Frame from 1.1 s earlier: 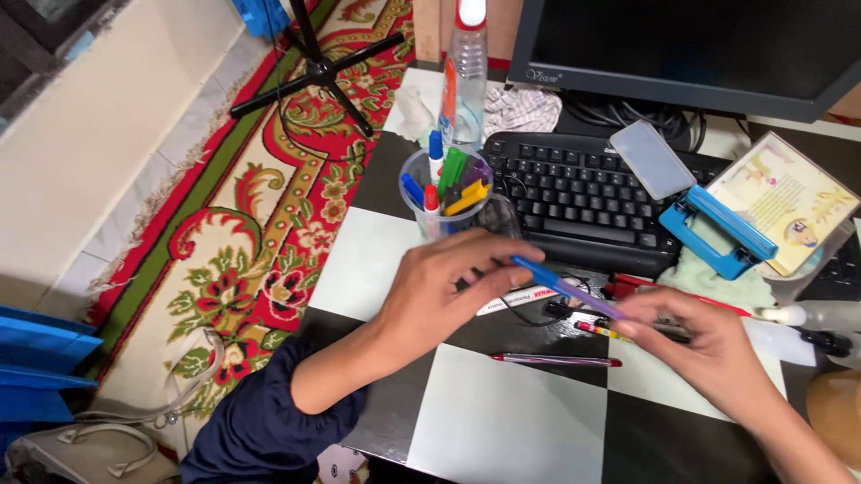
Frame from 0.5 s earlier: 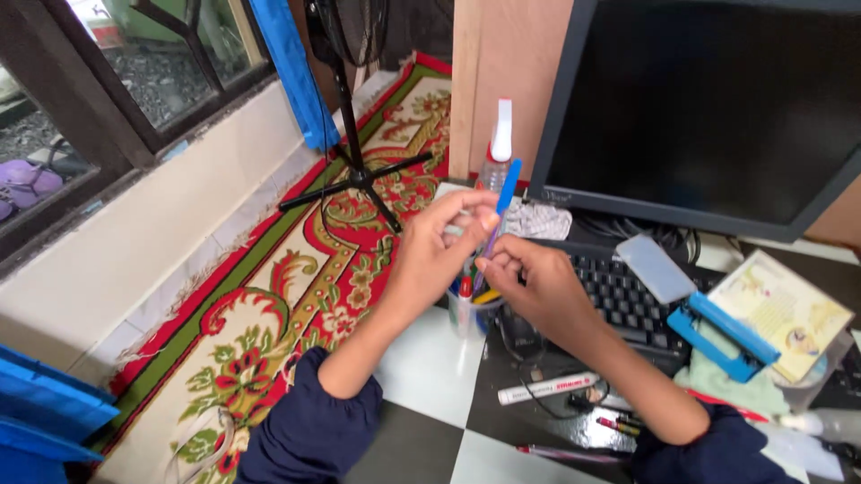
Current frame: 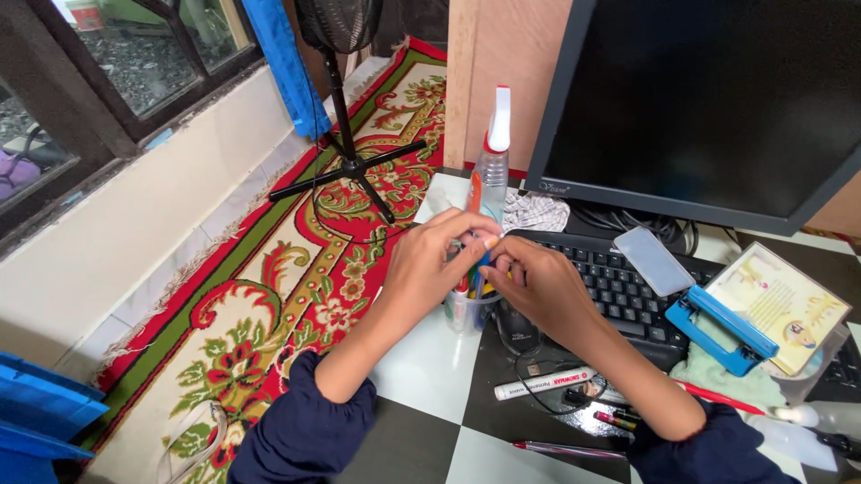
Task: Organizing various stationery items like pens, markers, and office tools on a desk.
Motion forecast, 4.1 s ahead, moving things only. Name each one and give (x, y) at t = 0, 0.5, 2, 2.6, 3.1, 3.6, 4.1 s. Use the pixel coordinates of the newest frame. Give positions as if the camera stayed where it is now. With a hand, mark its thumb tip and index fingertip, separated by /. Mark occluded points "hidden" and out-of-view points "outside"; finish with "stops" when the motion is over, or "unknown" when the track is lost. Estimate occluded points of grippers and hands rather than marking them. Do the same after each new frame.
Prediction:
white permanent marker: (542, 383) (542, 383) (596, 364) (627, 380) (624, 388) (622, 392) (648, 371)
black marker cap: (576, 398) hidden hidden (676, 383) (689, 394) (685, 401) hidden
left hand: (487, 239)/(493, 225) (544, 312)/(552, 299) (590, 372)/(588, 353) (603, 395)/(612, 375) (604, 399)/(617, 378) (604, 402)/(614, 383) (582, 349)/(599, 350)
right hand: (487, 272)/(498, 267) (568, 300)/(563, 287) (588, 411)/(587, 381) (680, 399)/(669, 378) (686, 411)/(676, 383) (683, 418)/(674, 393) (707, 413)/(694, 386)

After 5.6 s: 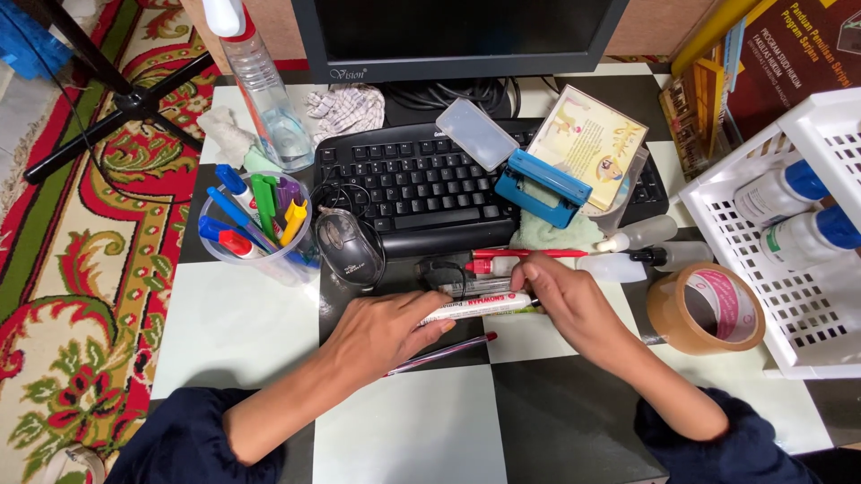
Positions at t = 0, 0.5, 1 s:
left hand: (449, 324)/(443, 302) (454, 336)/(448, 337) (457, 331)/(438, 324)
right hand: (526, 272)/(521, 290) (536, 270)/(526, 298) (547, 279)/(539, 289)

